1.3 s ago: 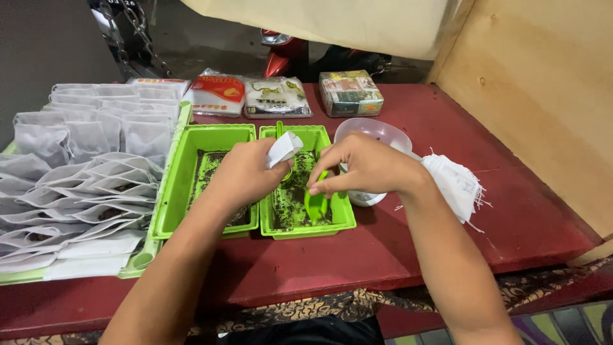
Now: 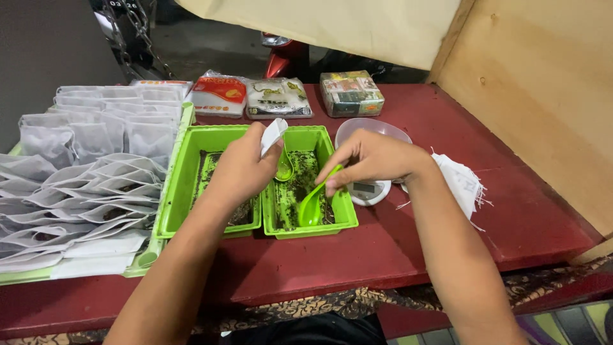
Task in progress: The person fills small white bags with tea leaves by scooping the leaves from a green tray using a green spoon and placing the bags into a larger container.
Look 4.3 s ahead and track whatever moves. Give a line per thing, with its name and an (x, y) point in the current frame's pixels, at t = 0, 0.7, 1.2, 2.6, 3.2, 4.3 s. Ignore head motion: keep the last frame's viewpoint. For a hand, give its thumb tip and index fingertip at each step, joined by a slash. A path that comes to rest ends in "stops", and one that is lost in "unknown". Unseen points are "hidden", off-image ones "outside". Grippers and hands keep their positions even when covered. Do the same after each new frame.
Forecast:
green plastic spoon: (313, 203) (310, 184) (306, 167) (315, 176) (291, 222) (294, 205)
right hand: (329, 192)/(317, 185) (328, 170)/(318, 165) (327, 156)/(317, 150) (313, 169)/(305, 166) (294, 226)/(287, 229) (280, 172)/(291, 177)

